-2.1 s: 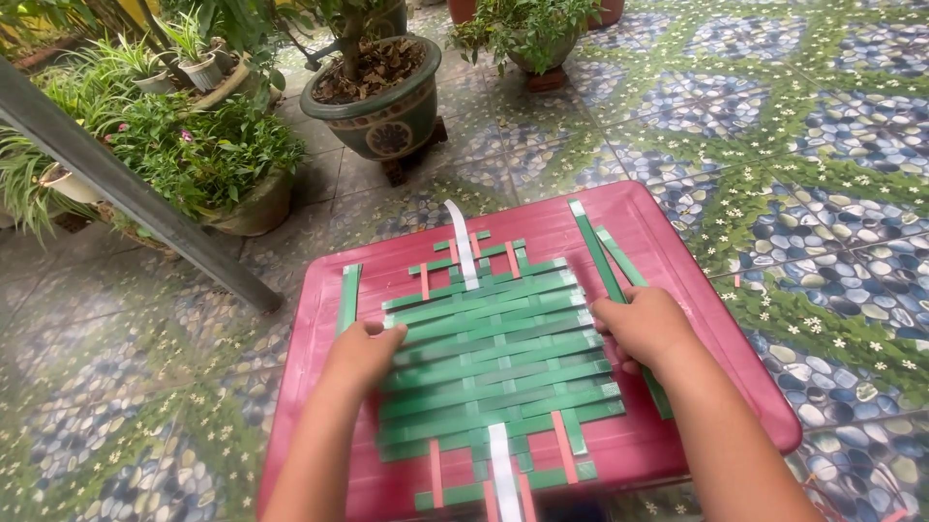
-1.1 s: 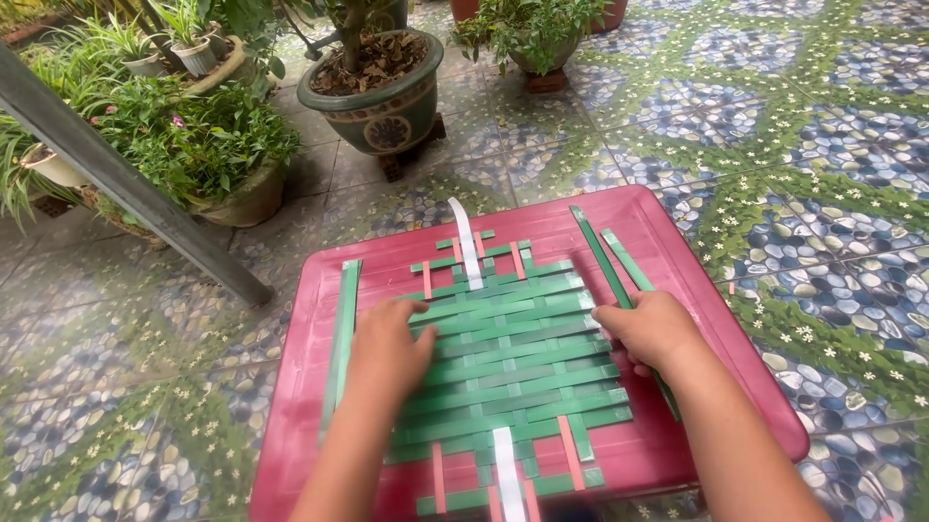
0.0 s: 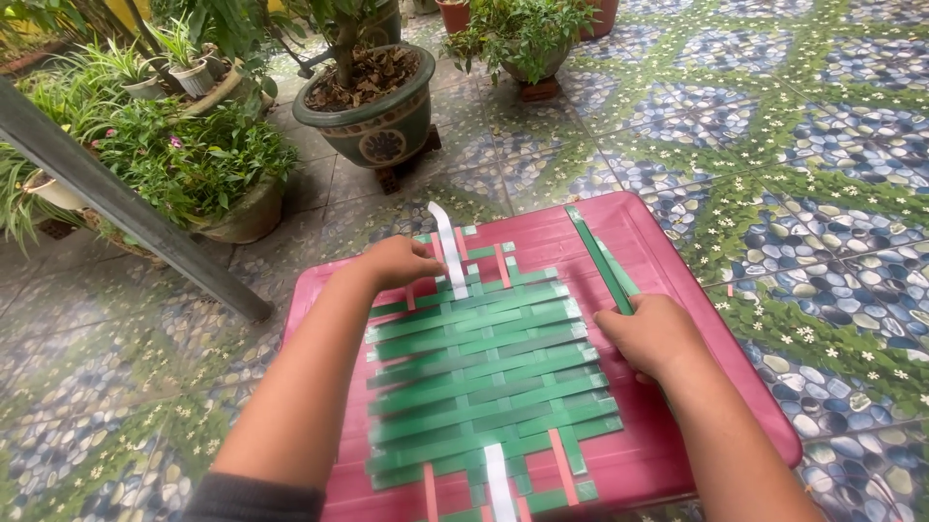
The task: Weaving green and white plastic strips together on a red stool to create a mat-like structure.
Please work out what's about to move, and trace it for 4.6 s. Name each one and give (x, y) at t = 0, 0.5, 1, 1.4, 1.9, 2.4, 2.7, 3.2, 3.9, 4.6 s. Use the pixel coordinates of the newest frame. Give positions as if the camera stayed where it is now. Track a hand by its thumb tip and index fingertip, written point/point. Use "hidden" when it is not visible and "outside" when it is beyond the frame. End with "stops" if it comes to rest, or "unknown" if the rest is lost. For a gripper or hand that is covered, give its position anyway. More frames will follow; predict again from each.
woven green plastic strip mat: (486, 383) (471, 376) (452, 353) (357, 330) (365, 377) (335, 398) (330, 383) (351, 354) (360, 348) (390, 339)
folded green strip with taped ends: (627, 310) (623, 323) (645, 301) (457, 160) (367, 242) (379, 249) (404, 224) (502, 206) (545, 231) (600, 245)
left hand: (441, 268)/(433, 266) (409, 251)/(407, 252) (332, 233)/(337, 239) (204, 367)/(239, 350) (259, 440)/(272, 421) (152, 430)/(87, 361) (214, 341)/(203, 323) (214, 346)/(226, 331) (213, 357)/(211, 312) (215, 351)/(226, 323)
right hand: (604, 327)/(616, 331) (591, 324)/(601, 333) (596, 338)/(613, 319) (420, 243)/(454, 226) (347, 302)/(388, 280) (363, 305)/(403, 290) (378, 301)/(416, 267) (460, 254)/(468, 244) (504, 265)/(517, 260) (564, 258)/(566, 261)

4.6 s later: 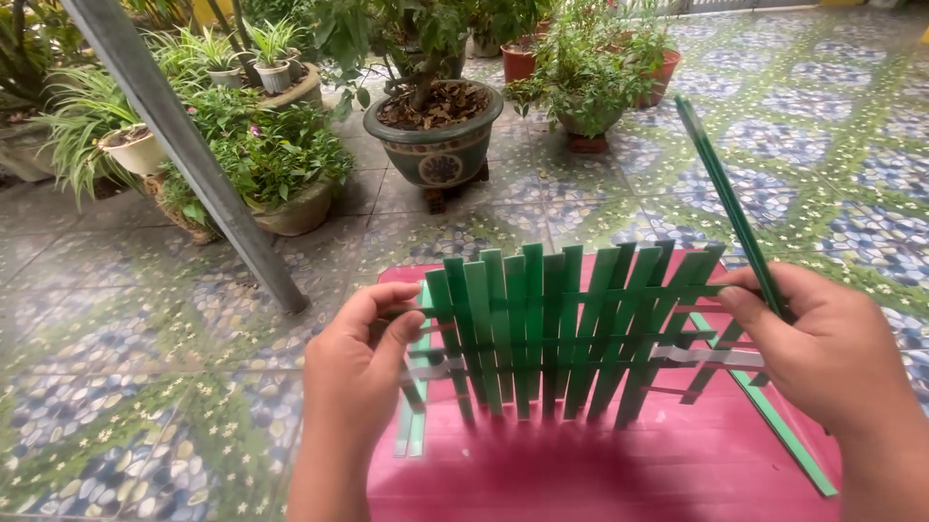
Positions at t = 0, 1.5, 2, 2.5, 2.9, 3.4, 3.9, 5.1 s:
woven green plastic strip mat: (555, 338) (575, 362) (572, 359) (537, 369) (523, 374) (514, 380) stops
folded green strip with taped ends: (766, 287) (802, 324) (805, 328) (809, 246) (680, 269) (637, 259) (608, 256) (568, 246)
left hand: (415, 319)/(419, 298) (432, 352)/(433, 330) (490, 318)/(462, 258) (468, 320)/(464, 312) (464, 315)/(456, 322) (460, 310)/(452, 318) (453, 311)/(446, 298) (445, 307)/(434, 300)
right hand: (729, 293)/(723, 297) (760, 338)/(748, 325) (763, 334)/(752, 332) (807, 258)/(785, 236) (681, 282)/(659, 253) (642, 262)/(622, 245) (620, 252)/(585, 238) (608, 231)/(570, 230)

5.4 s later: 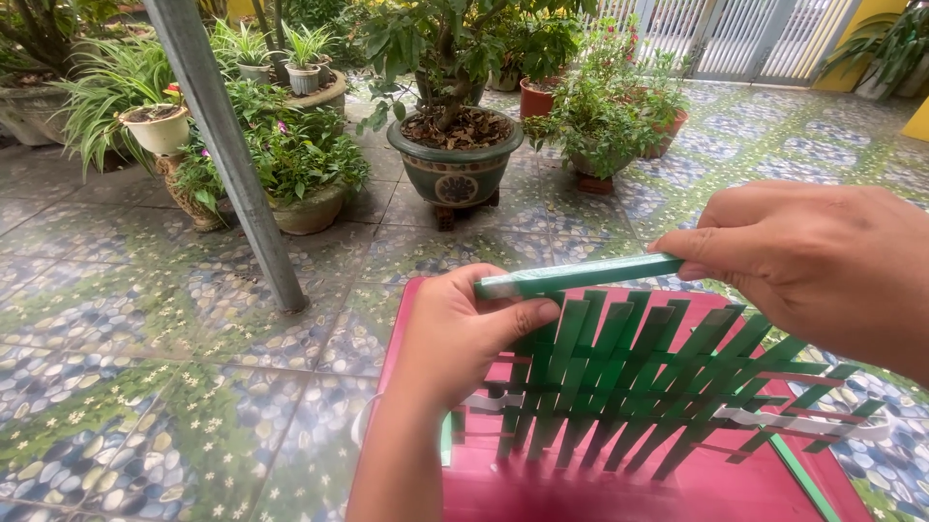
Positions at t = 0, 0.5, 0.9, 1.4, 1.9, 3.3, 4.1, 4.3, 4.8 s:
woven green plastic strip mat: (618, 383) (620, 383) (620, 385) (637, 389) (661, 386) stops
folded green strip with taped ends: (675, 264) (674, 262) (669, 266) (702, 249) (720, 198) (715, 264) (705, 234) (695, 262) (702, 257)
left hand: (558, 310)/(533, 306) (559, 316)/(528, 309) (557, 313)/(531, 307) (554, 314)/(523, 314) (561, 301)/(527, 315) (584, 306)/(571, 317) (582, 310)/(558, 322) (599, 312)/(554, 308) (590, 294)/(571, 312)
right hand: (716, 245)/(668, 252) (710, 248)/(668, 252) (718, 243)/(670, 256) (738, 248)/(675, 256) (883, 339)/(907, 351) (805, 361)/(804, 357) stops

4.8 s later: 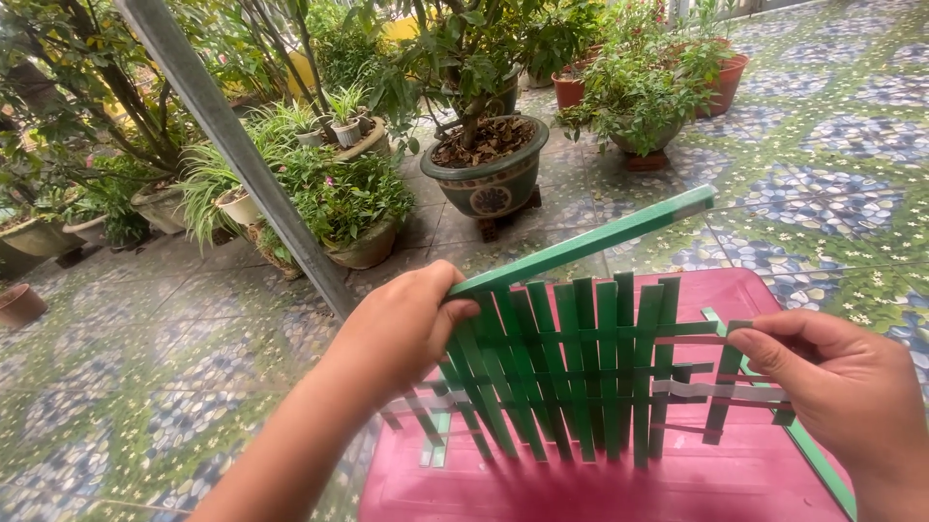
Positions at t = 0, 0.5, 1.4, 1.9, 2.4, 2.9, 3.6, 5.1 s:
folded green strip with taped ends: (566, 252) (549, 217) (562, 259) (557, 245) (557, 269) (562, 268) (559, 264) (541, 277)
left hand: (464, 303)/(445, 321) (445, 294)/(439, 316) (475, 305)/(471, 293) (483, 301)/(468, 306) (493, 305)/(472, 301) (503, 300)/(470, 313) (504, 294)/(470, 313) (529, 294)/(506, 295)

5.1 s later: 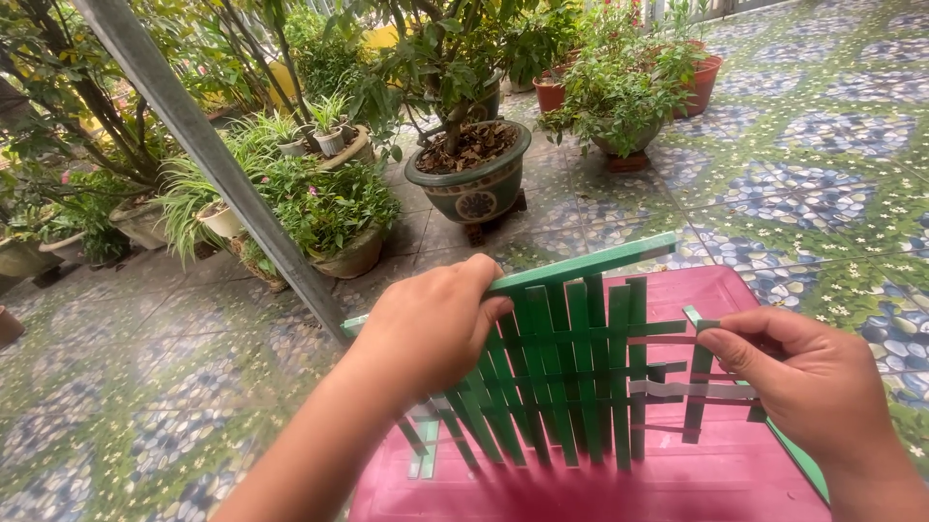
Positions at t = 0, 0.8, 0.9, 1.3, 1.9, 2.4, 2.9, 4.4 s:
left hand: (505, 301)/(483, 302) (514, 303)/(487, 315) (512, 303)/(485, 318) (546, 296)/(502, 311) (547, 301)/(502, 310) (539, 298)/(502, 304) (562, 299)/(539, 292) (597, 307)/(570, 275)

